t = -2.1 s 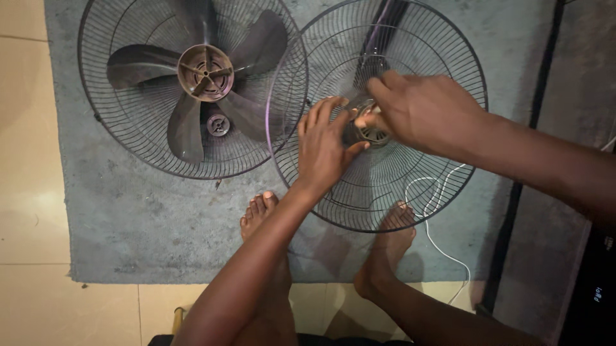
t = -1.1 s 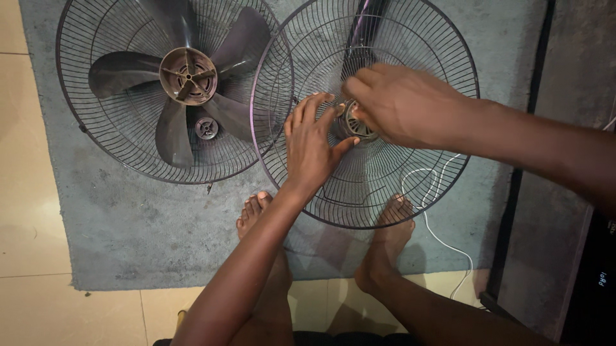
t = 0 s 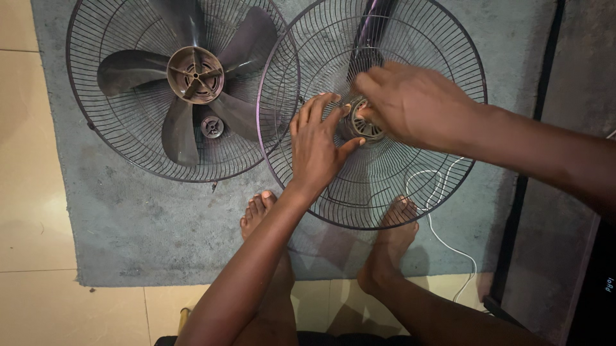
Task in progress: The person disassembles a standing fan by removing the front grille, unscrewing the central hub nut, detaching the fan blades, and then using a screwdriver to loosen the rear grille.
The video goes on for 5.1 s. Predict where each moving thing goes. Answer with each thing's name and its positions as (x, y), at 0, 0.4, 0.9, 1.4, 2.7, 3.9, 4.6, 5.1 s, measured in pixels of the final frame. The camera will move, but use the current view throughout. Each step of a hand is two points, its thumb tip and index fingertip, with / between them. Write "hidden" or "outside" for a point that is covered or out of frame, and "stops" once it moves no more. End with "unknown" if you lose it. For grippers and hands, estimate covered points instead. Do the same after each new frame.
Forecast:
right hand: (360, 118)/(368, 91) (358, 120)/(363, 97) (366, 125)/(364, 101) (367, 127)/(388, 102) (360, 118)/(370, 101) (365, 127)/(362, 101) (363, 129)/(359, 106) (366, 128)/(379, 96)

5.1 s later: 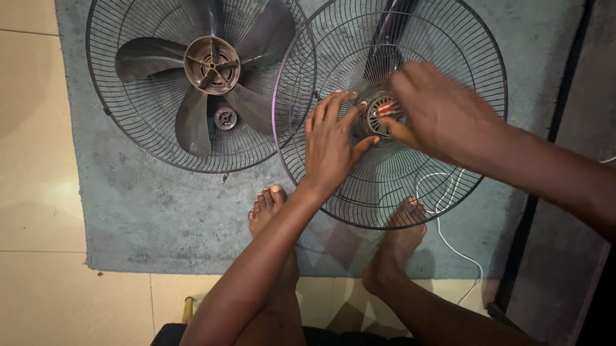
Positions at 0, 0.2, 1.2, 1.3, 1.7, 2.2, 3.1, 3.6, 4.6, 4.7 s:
right hand: (387, 129)/(403, 96) (388, 129)/(384, 100) (385, 124)/(409, 104) (383, 123)/(391, 104) (380, 123)/(388, 101) (394, 122)/(415, 99) (379, 121)/(388, 93) (395, 120)/(416, 94) (391, 118)/(406, 90) (389, 113)/(403, 89)

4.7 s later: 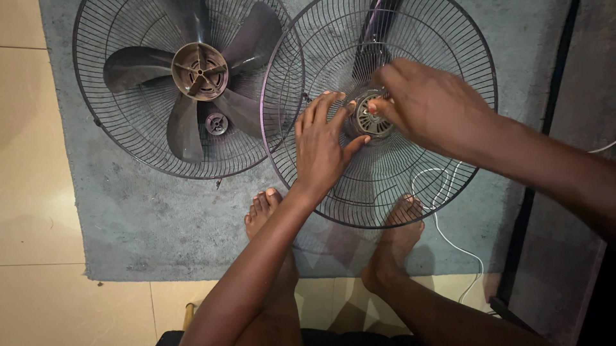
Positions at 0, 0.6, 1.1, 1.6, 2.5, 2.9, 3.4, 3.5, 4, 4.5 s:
red and white screwdriver: (379, 103) (377, 106) (378, 105) (371, 115) (377, 104) (372, 108) (371, 108) (374, 104) (374, 111) (377, 105)
left hand: (367, 140)/(350, 105) (362, 129)/(356, 106) stops
right hand: (375, 111)/(388, 87) (384, 122)/(391, 90) (371, 116)/(380, 88) (375, 129)/(374, 104) (374, 118)/(390, 87) (371, 123)/(384, 98) (370, 122)/(376, 87) (371, 118)/(386, 87) (372, 121)/(380, 91) (375, 120)/(387, 91)

